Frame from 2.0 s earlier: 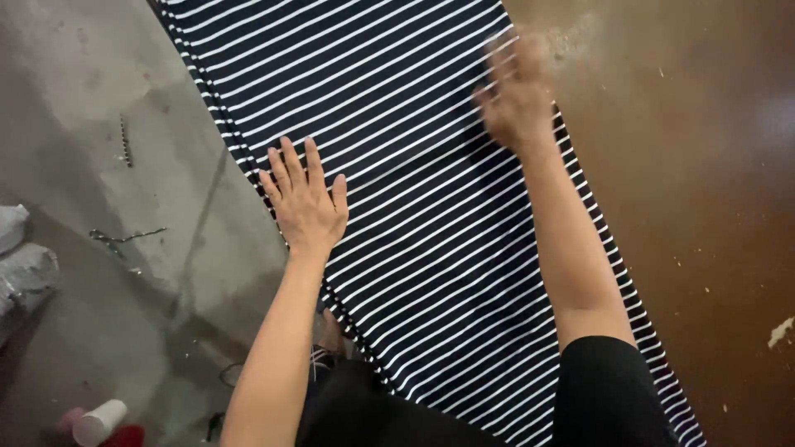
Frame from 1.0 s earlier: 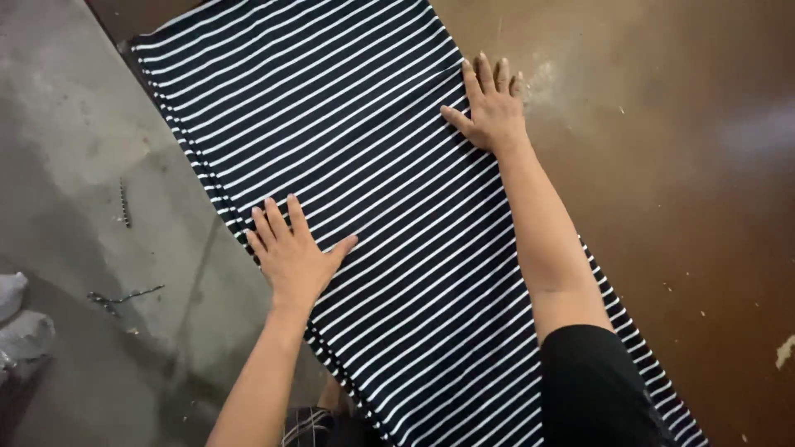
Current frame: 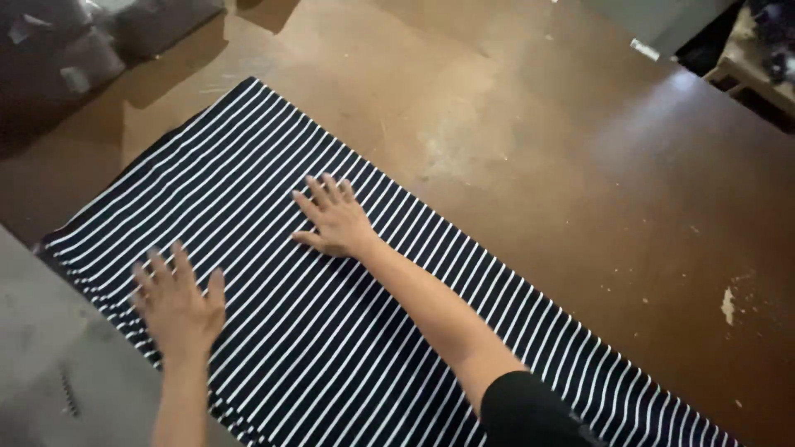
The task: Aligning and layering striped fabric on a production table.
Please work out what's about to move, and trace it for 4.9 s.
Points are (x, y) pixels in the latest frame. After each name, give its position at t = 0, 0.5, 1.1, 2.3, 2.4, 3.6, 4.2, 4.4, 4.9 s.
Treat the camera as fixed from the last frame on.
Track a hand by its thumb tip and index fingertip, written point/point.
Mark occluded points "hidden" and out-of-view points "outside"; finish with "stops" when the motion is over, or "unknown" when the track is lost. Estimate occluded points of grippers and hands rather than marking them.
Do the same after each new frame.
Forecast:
black and white striped fabric: (385, 360) (415, 349) (466, 373) (382, 348) (378, 347) (391, 340) (406, 358) (406, 360) (418, 354)
left hand: (217, 274)/(171, 247) (245, 263)/(201, 244) (372, 374)/(331, 341) outside/(417, 396) outside/(411, 397) (462, 427)/(447, 356) outside/(444, 430) outside/(439, 419) outside/(444, 421)
right hand: (296, 235)/(298, 187) (319, 228)/(323, 186) (447, 236)/(461, 195) (410, 333)/(419, 282) (417, 334)/(428, 285) (482, 237)/(500, 233) (458, 286)/(477, 244) (454, 274)/(477, 237) (449, 280)/(478, 241)

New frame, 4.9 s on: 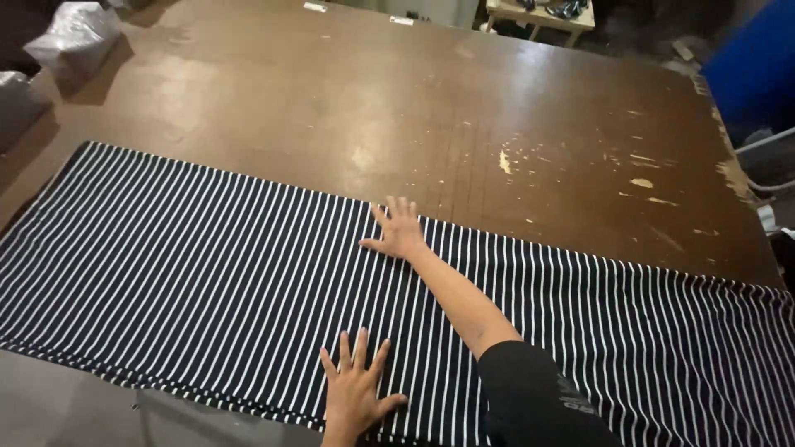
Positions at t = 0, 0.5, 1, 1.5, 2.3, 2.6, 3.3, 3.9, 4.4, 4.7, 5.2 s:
black and white striped fabric: (354, 304) (356, 304) (354, 299) (332, 294) (331, 312) (330, 302) (359, 292) (365, 285) (380, 290) (364, 312) (345, 309)
left hand: (407, 394)/(385, 338) (406, 400)/(384, 344) (409, 397)/(387, 339) (417, 399)/(396, 339) (416, 402)/(394, 343) (416, 396)/(394, 343) (405, 386)/(380, 338) (404, 360)/(384, 334) (437, 283)/(417, 245) (435, 300)/(411, 262) (459, 355)/(430, 309)
right hand: (360, 243)/(370, 204) (377, 222)/(395, 211) (384, 199)/(397, 206) (369, 252)/(366, 216) (367, 227)/(367, 195) (384, 274)/(383, 235) (401, 218)/(419, 199) (412, 217)/(419, 198) (414, 193)/(431, 202) (405, 211)/(421, 210) (406, 199)/(412, 180)

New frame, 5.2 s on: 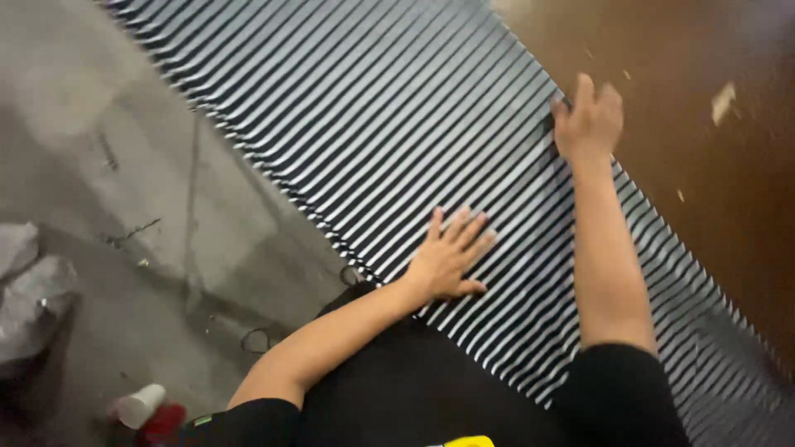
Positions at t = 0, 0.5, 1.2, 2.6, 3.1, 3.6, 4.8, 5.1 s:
black and white striped fabric: (410, 168) (411, 157) (436, 169) (436, 157) (436, 177) (440, 174) (476, 180) (498, 192)
left hand: (482, 286)/(488, 229) (454, 287)/(457, 232) (449, 285)/(458, 232) (531, 223)/(537, 173) (491, 300)/(502, 253) (472, 309)/(483, 267) (548, 247)/(535, 203) (551, 251)/(539, 205)
right hand: (556, 101)/(582, 82) (524, 87)/(552, 53) (522, 180)/(542, 146) (550, 121)/(579, 94) (542, 117)/(570, 82) (504, 186)/(532, 155) (593, 135)/(613, 137) (600, 130)/(626, 113)

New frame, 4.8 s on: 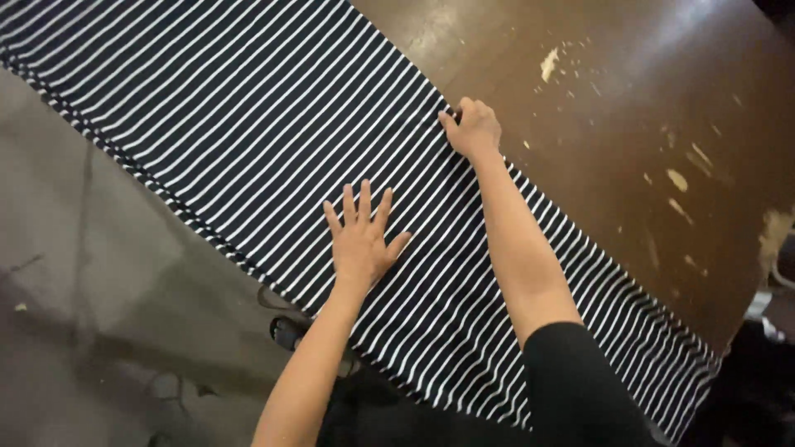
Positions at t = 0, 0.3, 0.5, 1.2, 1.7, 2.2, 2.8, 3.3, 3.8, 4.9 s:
black and white striped fabric: (329, 174) (350, 183) (357, 193) (359, 215) (359, 206) (363, 200) (367, 201) (350, 190) (367, 179) (355, 171)
left hand: (408, 232)/(387, 188) (411, 235)/(390, 190) (413, 237)/(387, 195) (420, 328)/(407, 288) (389, 360)/(389, 351) (390, 356)/(391, 353) (443, 335)/(436, 284) (447, 341)/(438, 283) (457, 267)/(446, 211) (458, 253)/(432, 198)
right hand: (442, 113)/(463, 112) (445, 107)/(465, 86) (438, 109)/(454, 83) (431, 137)/(438, 103) (465, 135)/(473, 114) (489, 141)/(510, 151) (479, 158)/(512, 145) (478, 146)/(511, 143) (481, 108)/(495, 117) (462, 114)/(477, 78)

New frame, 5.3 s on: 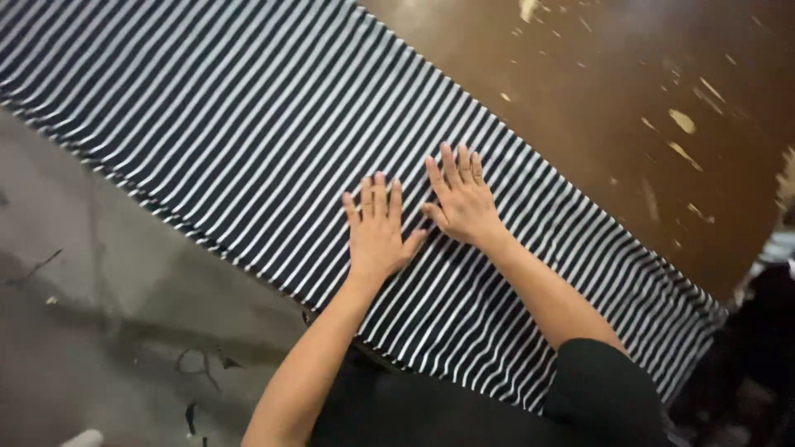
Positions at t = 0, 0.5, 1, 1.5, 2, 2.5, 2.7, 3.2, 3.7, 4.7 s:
black and white striped fabric: (323, 161) (312, 160) (298, 179) (293, 181) (293, 173) (293, 175) (292, 176) (311, 173) (316, 175) (326, 185)
left hand: (423, 229)/(394, 181) (433, 249)/(425, 199) (456, 223)/(452, 170) (458, 228)/(456, 174) (460, 227)/(460, 174) (470, 232)/(472, 179) (469, 233)/(471, 179) (474, 244)/(468, 194) (459, 317)/(465, 267) (431, 351)/(432, 294)
right hand: (422, 204)/(430, 159) (461, 167)/(472, 133) (454, 159)/(473, 137) (453, 166)/(468, 143) (458, 128)/(472, 139) (448, 119)/(467, 130) (438, 115)/(459, 123) (428, 99)/(454, 101) (433, 97)/(448, 105) (503, 170)/(519, 156)

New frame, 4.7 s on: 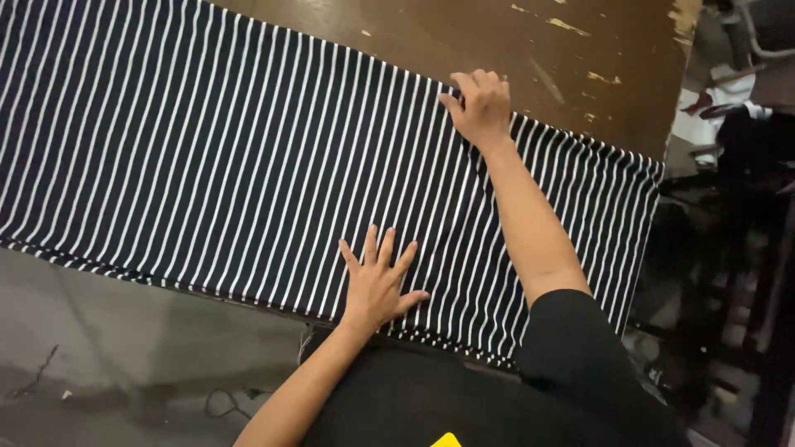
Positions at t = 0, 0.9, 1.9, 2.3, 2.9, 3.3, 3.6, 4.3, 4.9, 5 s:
black and white striped fabric: (273, 168) (272, 169) (272, 184) (294, 183) (325, 208) (323, 214) (354, 215) (406, 235) (435, 248) (439, 257)
left hand: (428, 295)/(413, 242) (430, 299)/(416, 243) (432, 328)/(440, 276) (427, 325)/(435, 275) (411, 312)/(410, 267) (417, 316)/(413, 274) (427, 316)/(418, 275) (462, 292)/(415, 280) (434, 307)/(417, 303) (439, 328)/(429, 324)
right hand: (443, 99)/(455, 80) (403, 76)/(427, 75) (423, 73)/(448, 81) (437, 72)/(456, 78) unknown

